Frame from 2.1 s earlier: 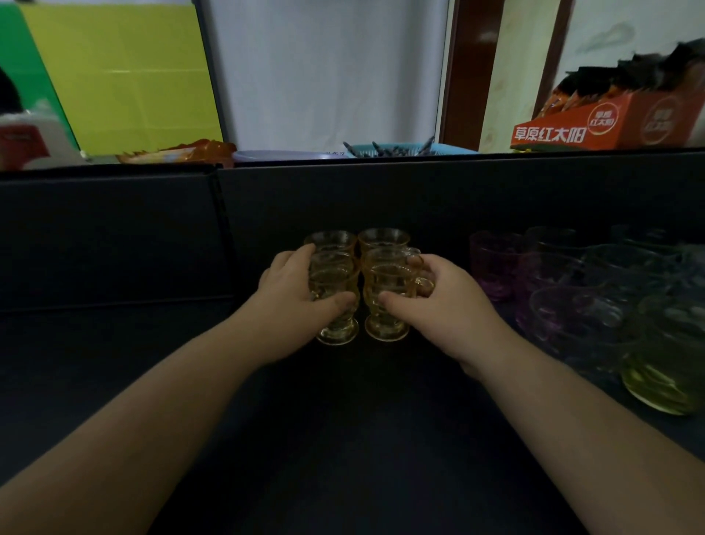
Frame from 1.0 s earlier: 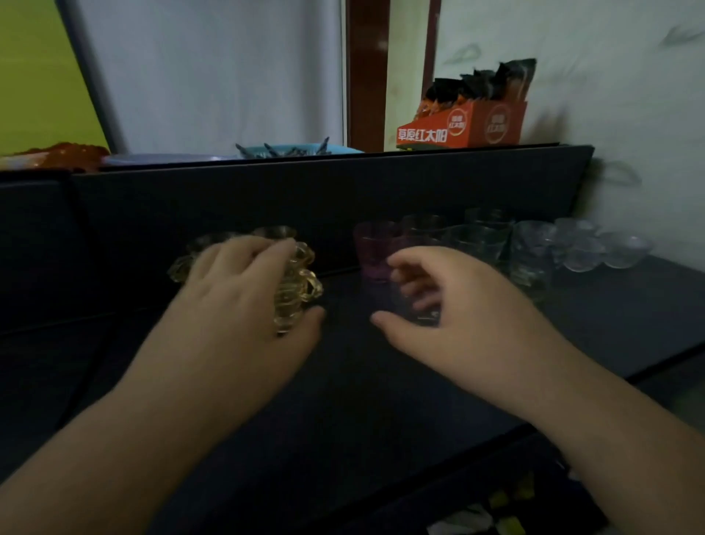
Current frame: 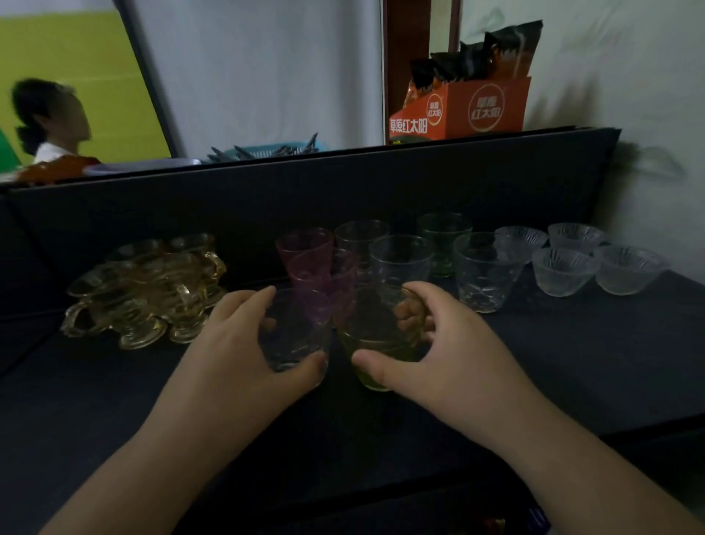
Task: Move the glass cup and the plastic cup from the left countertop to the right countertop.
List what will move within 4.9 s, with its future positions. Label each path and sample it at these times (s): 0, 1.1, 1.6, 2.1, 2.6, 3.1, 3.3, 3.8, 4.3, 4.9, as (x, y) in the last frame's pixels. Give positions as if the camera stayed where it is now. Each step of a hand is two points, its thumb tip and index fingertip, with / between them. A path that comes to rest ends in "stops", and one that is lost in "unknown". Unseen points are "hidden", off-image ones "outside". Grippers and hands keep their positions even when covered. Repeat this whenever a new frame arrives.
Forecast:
clear textured tumbler: (293, 329) (407, 254) (409, 260) (405, 268) stops
yellow-green tumbler: (381, 336) (496, 178) (447, 219) (438, 229) stops
purple tumbler: (325, 283) (325, 283) (325, 283) (325, 283) (320, 289) (285, 204) (295, 220) (304, 244) (303, 244) (298, 243)
clear textured tumbler: (487, 272) (487, 272) (487, 272) (487, 272) (491, 268) (387, 153) (362, 197) (355, 237) (354, 238) (376, 168)
clear textured tumbler: (362, 243) (362, 243) (362, 243) (362, 243) (362, 243) (362, 243) (362, 243) (362, 243) (358, 259) (374, 190)
left hand: (330, 365)/(278, 275) (437, 253)/(395, 222) (444, 262)/(389, 230) (371, 308)/(303, 229) (350, 299)/(289, 246) (310, 203)/(254, 169) (316, 219)/(258, 184) (322, 238)/(269, 208) (326, 253)/(279, 225) (323, 249)/(288, 227)
right hand: (348, 368)/(378, 294) (484, 170)/(514, 140) (425, 213)/(452, 185) (446, 223)/(469, 181) (472, 276)/(499, 210) (367, 151)/(399, 107) (343, 201)/(363, 158) (335, 243)/(360, 205) (336, 252)/(367, 225) (361, 175)/(383, 156)

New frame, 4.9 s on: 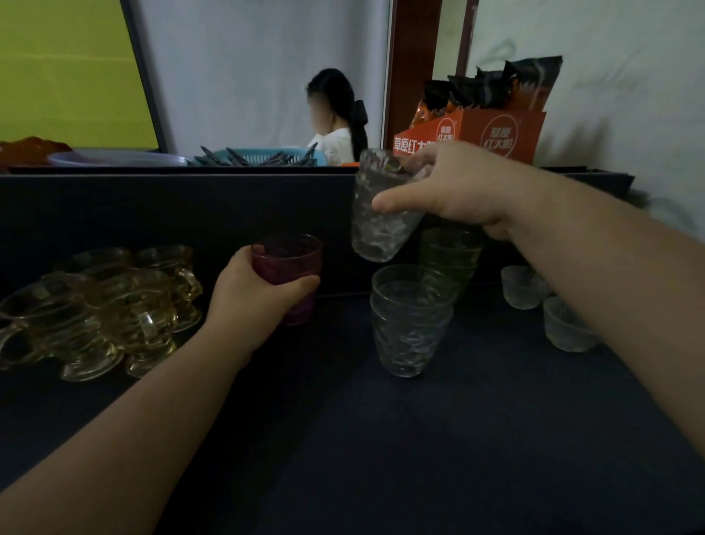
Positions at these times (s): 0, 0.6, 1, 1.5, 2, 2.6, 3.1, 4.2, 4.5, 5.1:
clear textured tumbler: (411, 311) (411, 311) (411, 311) (509, 321) (410, 292) (336, 282) stops
yellow-green tumbler: (449, 259) (449, 259) (449, 259) (442, 271) (324, 283) (278, 282) hidden (286, 287) stops
purple tumbler: (290, 268) (366, 157) (454, 188) (443, 232) (316, 240) (264, 240) stops
pink tumbler: (294, 290) (374, 182) (453, 214) (445, 252) (320, 261) (269, 261) (272, 266) stops
clear textured tumbler: (388, 196) (436, 246) (496, 274) (525, 269) (418, 246) (338, 239) stops
clear textured tumbler: (383, 221) (432, 277) (492, 299) (519, 295) (415, 269) (337, 261) stops
clear textured tumbler: (408, 341) (408, 341) (408, 341) (499, 342) (408, 310) (336, 299) stops
dark green tumbler: (446, 281) (446, 281) (446, 281) (433, 289) (323, 300) (283, 298) hidden (289, 305) stops
small ribbed clear bowl: (572, 325) (572, 325) (572, 325) (572, 325) (572, 325) (572, 325) (572, 325) (596, 326) (576, 286) (544, 281)
small ribbed clear bowl: (637, 327) (637, 327) (637, 327) (637, 327) (637, 327) (637, 327) (637, 327) (640, 324) (630, 321) (613, 258)
left hand: (318, 278)/(280, 249) (398, 164)/(360, 138) (481, 199)/(449, 168) (477, 244)/(438, 209) (346, 256)/(306, 223) (293, 253)/(260, 230) (308, 264)/(208, 211) (611, 347)/(601, 300) (592, 304)/(588, 250) (561, 289)/(553, 257)
right hand: (372, 205)/(396, 183) (419, 275)/(440, 200) (479, 295)/(499, 223) (507, 286)/(529, 243) (398, 266)/(418, 236) (323, 256)/(340, 228) (342, 269)/(375, 225) (631, 354)/(615, 294) (614, 347)/(603, 296) (589, 270)/(599, 227)

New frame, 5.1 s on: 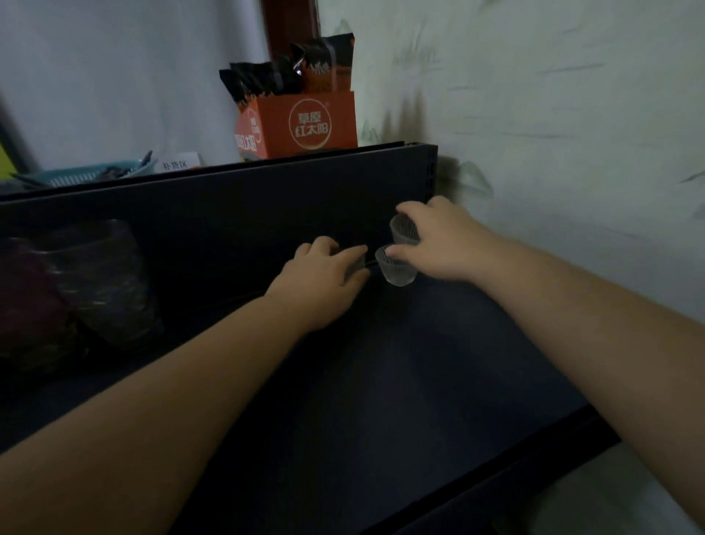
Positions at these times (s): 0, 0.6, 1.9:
small ribbed clear bowl: (352, 265) (244, 288) (196, 273)
small ribbed clear bowl: (405, 231) (334, 265) (201, 296)
small ribbed clear bowl: (352, 275) (246, 298) (204, 284)
small ribbed clear bowl: (398, 266) (335, 275) (202, 308)
left hand: (367, 270)/(365, 238) (250, 298)/(251, 256) (98, 353)/(61, 281)
right hand: (383, 247)/(398, 201) (318, 287)/(325, 243) (165, 299)/(198, 243)

